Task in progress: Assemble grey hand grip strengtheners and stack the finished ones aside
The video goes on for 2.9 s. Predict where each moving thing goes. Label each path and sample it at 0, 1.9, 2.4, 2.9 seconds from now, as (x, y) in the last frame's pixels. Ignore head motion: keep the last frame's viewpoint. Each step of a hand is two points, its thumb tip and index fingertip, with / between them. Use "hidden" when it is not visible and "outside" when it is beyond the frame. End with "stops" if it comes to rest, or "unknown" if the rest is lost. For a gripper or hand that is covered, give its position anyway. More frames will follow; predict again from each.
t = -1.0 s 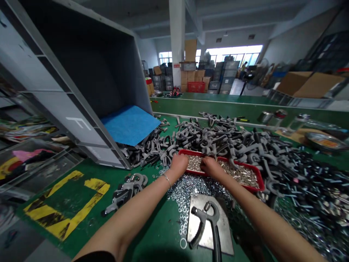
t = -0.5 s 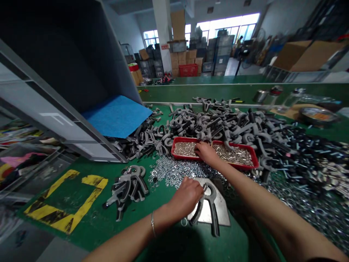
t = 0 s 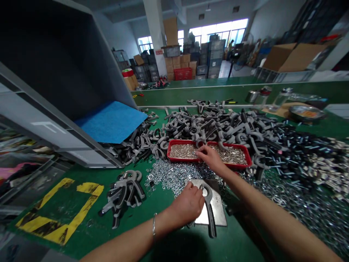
wooden-handled hammer: (249, 226) (208, 228) hidden hidden
left hand: (203, 201)/(200, 201) (189, 185)/(190, 188) (199, 184)/(200, 187) (203, 189)/(201, 191)
right hand: (197, 153)/(196, 155) (228, 229)/(226, 231) unknown

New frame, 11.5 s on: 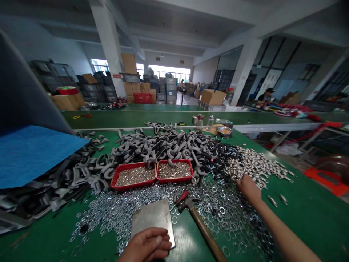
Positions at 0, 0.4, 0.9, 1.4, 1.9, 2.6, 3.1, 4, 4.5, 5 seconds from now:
silver coil spring: hidden hidden (167, 218) (160, 222) (157, 225) (154, 244) (154, 251) (146, 256) (147, 231) (150, 260)
silver coil spring: hidden hidden (166, 223) hidden hidden hidden (191, 225) stops
right hand: (237, 181)/(240, 179) (234, 179)/(233, 181) (168, 197)/(172, 202) (176, 225)/(178, 224) (162, 227)/(166, 226) (158, 242)/(158, 247) (157, 237)/(160, 247) (147, 243)/(149, 254) (143, 240)/(146, 231) outside/(149, 257)

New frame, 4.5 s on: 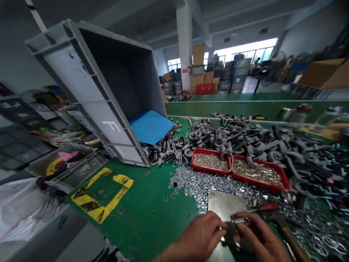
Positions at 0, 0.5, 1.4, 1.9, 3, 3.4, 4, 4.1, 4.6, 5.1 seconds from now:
silver coil spring: (240, 221) (242, 249) (241, 244) (170, 209) (222, 216) (212, 200) (217, 206) (214, 203) (216, 207) (215, 207)
grey and black grip handle with adjuster slot: hidden (162, 163) outside (172, 229) (229, 235) (218, 218) (224, 225) (222, 223) (223, 225) (223, 231)
adjusting screw with black knob: hidden hidden hidden hidden hidden (342, 218) outside (348, 215) (241, 231) (240, 234)
left hand: (219, 228)/(223, 223) (164, 164)/(163, 162) outside/(244, 252) (176, 212)/(178, 218) (238, 224)/(236, 223) (227, 207)/(228, 215) (231, 209)/(231, 218) (227, 206)/(229, 215) (224, 208)/(225, 215) (227, 210)/(229, 219)
right hand: (240, 227)/(236, 220) (242, 250)/(238, 245) (240, 246)/(238, 246) (201, 239)/(200, 244) (240, 252)/(234, 236) (345, 227)/(334, 220) outside (348, 228)/(339, 222) (250, 237)/(243, 235) (244, 244)/(237, 230)

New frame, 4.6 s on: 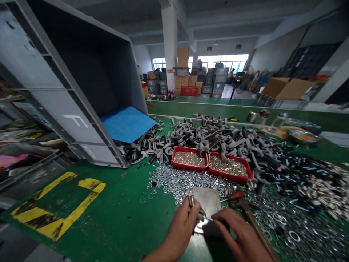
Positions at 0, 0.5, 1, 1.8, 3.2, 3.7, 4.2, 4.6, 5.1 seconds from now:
wooden-handled hammer: (252, 221) (252, 221) (252, 221) (252, 221) (252, 221) (252, 221) (252, 221) (251, 218) (268, 208)
silver coil spring: (192, 201) (191, 201) (197, 208) (190, 215) (211, 202) (209, 201) stops
grey and black grip handle with adjuster slot: (198, 218) (198, 222) (202, 220) (193, 230) hidden (199, 203) (199, 203) (199, 203) (201, 205)
adjusting screw with black knob: (213, 220) (211, 222) (209, 220) (201, 235) hidden (204, 215) stops
left hand: (197, 200)/(199, 207) (199, 202)/(202, 210) (201, 210)/(202, 215) (197, 222)/(196, 226) (211, 209)/(210, 205) (223, 167)/(220, 162) (221, 162)/(219, 161) (201, 190)/(200, 193) (203, 195)/(201, 197)
right hand: (218, 223)/(214, 223) (214, 230)/(208, 219) (213, 217)/(205, 221) (199, 241)/(199, 256) (209, 238)/(211, 246) unknown

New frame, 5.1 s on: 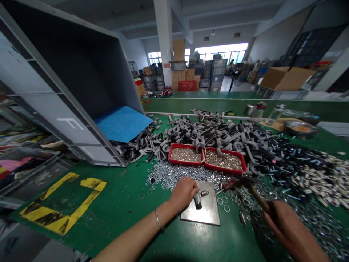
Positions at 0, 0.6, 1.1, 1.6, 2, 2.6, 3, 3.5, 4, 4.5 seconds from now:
wooden-handled hammer: (259, 198) (220, 196) (238, 206) stops
silver coil spring: (204, 193) (205, 197) (208, 195) (212, 193) (208, 189) (203, 203) (206, 211) (209, 227) (205, 195) (205, 194)
grey and black grip handle with adjuster slot: (197, 198) (196, 198) (193, 197) (198, 194) (197, 199) (201, 230) (203, 237) (199, 248) (198, 208) (198, 206)
adjusting screw with black knob: (198, 206) (199, 206) (199, 206) (204, 205) (207, 203) hidden hidden hidden (210, 213) (209, 211)
hooked grey and black grip handle: hidden hidden hidden hidden (131, 137) (181, 235) (188, 235) (195, 223) (195, 197) (192, 195)
left hand: (198, 188)/(197, 190) (199, 208)/(194, 181) (162, 154)/(164, 148) (166, 147)/(168, 147) (132, 137)/(132, 134) (189, 198)/(193, 206) (195, 206)/(197, 214) (196, 231)/(196, 233) (205, 185)/(200, 185) (216, 158)/(214, 159)
right hand: (261, 213)/(263, 212) (222, 199)/(217, 197) (204, 199)/(200, 199) (210, 192)/(208, 190) (204, 188)/(201, 193) (200, 209)/(200, 211) (204, 219)/(202, 223) (201, 237)/(195, 232) (219, 173)/(217, 173) (218, 160)/(217, 161)

